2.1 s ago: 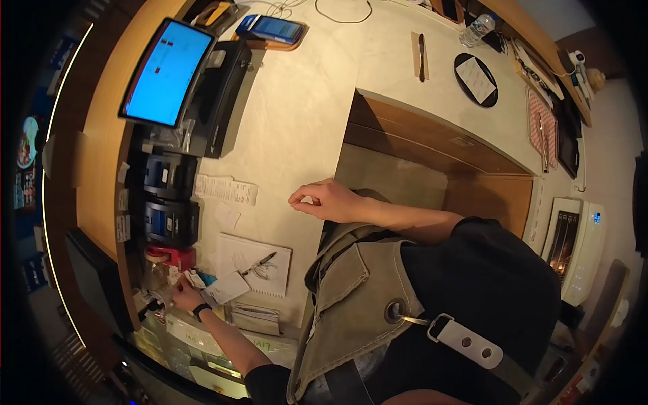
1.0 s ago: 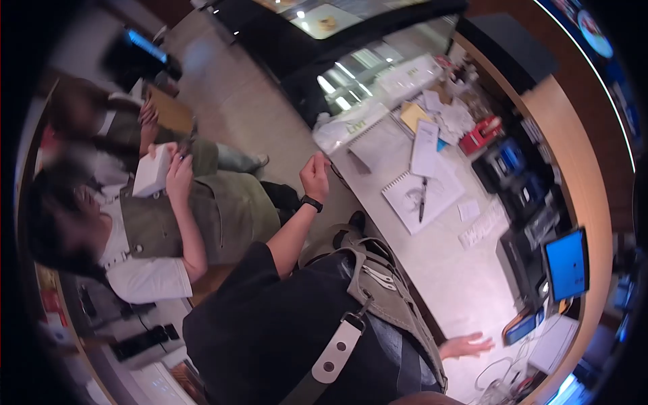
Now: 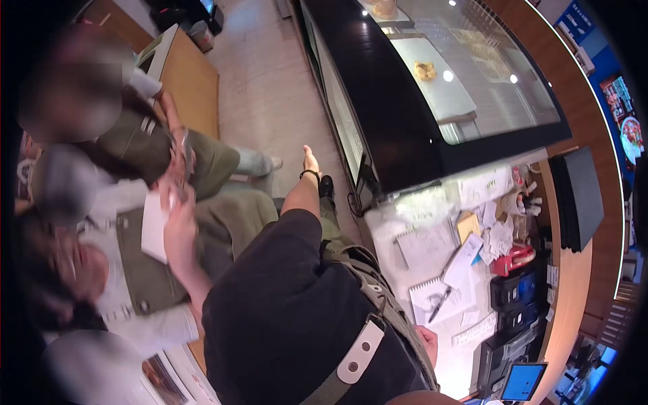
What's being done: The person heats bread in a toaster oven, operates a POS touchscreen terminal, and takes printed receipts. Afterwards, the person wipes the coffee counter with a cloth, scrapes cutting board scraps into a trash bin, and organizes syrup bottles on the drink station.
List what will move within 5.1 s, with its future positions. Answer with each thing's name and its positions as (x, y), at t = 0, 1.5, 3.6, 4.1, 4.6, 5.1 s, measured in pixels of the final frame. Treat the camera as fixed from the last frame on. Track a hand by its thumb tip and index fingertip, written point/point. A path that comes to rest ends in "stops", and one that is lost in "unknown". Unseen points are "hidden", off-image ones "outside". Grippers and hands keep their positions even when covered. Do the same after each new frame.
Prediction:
left hand: (304, 144)/(307, 155) (226, 89)/(233, 101) outside outside stops
right hand: (415, 329)/(405, 330) (270, 26)/(277, 28) outside outside outside outside

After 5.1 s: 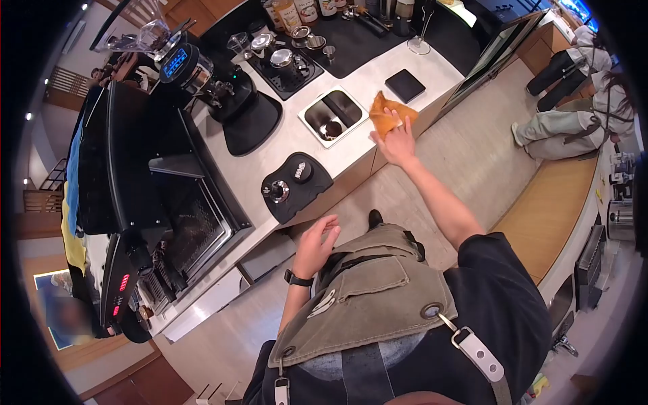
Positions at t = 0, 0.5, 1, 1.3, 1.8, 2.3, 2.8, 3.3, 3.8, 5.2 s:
orange cloth: (390, 114) (351, 150) (384, 185) (250, 291) (89, 305) (88, 306) hidden hidden hidden hidden
left hand: (339, 230)/(336, 217) (307, 264)/(306, 252) (291, 274)/(290, 257) (232, 293)/(234, 276) (73, 307)/(72, 302) (77, 285)/(76, 276) (444, 211)/(446, 194) (570, 193)/(569, 187) (597, 185)/(592, 185) (601, 181)/(602, 178)
right hand: (372, 137)/(374, 120) (357, 164)/(350, 151) (377, 173)/(374, 172) (247, 278)/(243, 264) (157, 346)/(143, 333) (316, 277)/(315, 263) (478, 258)/(478, 249) (542, 240)/(541, 238) (568, 230)/(566, 232) (603, 193)/(604, 203)

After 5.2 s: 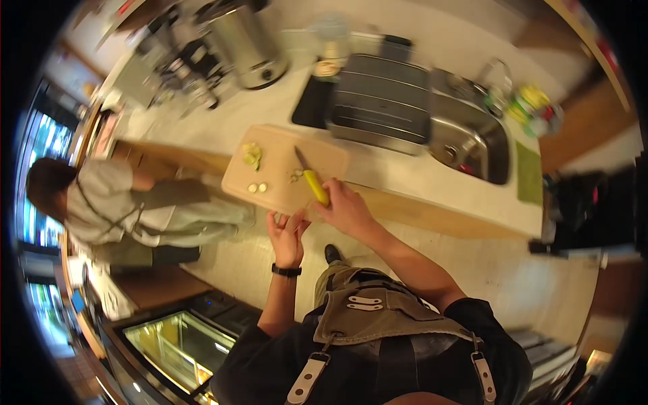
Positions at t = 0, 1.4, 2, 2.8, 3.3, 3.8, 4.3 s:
beige cutting board: (287, 170) (536, 203) (531, 194) (530, 176) stops
yellow-handled knife: (311, 178) (562, 195) (536, 201) (544, 163) (535, 175) stops
lime scraps: (253, 162) (541, 188) (541, 188) hidden hidden hidden hidden
clear syrup bottle: (182, 96) (182, 96) (182, 96) (182, 96) (182, 96) (182, 96) (166, 97)
left hand: (299, 215)/(284, 206) (539, 207)/(537, 204) (535, 206)/(531, 203) (540, 194)/(533, 191) (519, 249)/(511, 239) (294, 169)/(289, 147) (160, 92)/(152, 98)
right hand: (318, 203)/(330, 186) (568, 204)/(566, 205) (547, 204)/(543, 204) (561, 180)/(559, 175) (543, 188)/(543, 181) (396, 204)/(386, 199) (214, 106)/(210, 103)

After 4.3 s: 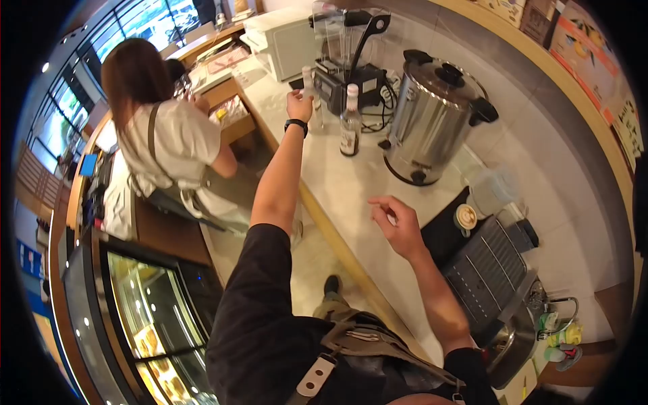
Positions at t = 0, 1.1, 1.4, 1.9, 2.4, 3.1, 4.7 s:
syrup bottle with dark red syrup: (349, 127) (316, 190) (290, 345) hidden hidden hidden hidden
clear syrup bottle: (312, 101) (289, 284) outside outside hidden hidden hidden
left hand: (312, 96)/(299, 92) (281, 293)/(278, 301) outside unknown
right hand: (374, 213)/(371, 203) (299, 173)/(304, 167) (270, 342)/(273, 338) unknown

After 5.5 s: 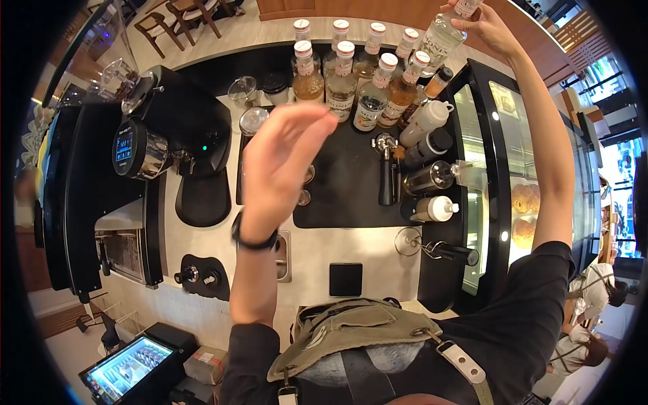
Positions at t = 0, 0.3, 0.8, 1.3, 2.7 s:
clear syrup bottle: (443, 36) (441, 45) (434, 61) (433, 60) (421, 59)
syrup bottle with amber syrup: (302, 35) (302, 35) (302, 35) (302, 35) (276, 50)
left hand: (325, 129)/(326, 112) (396, 71)/(386, 40) (391, 69)/(390, 53) (383, 51)/(380, 31) (265, 11)/(268, 6)
right hand: (453, 22)/(451, 5) (447, 37)/(441, 23) (437, 64)/(427, 53) (436, 62)/(427, 48) (424, 320)/(431, 307)

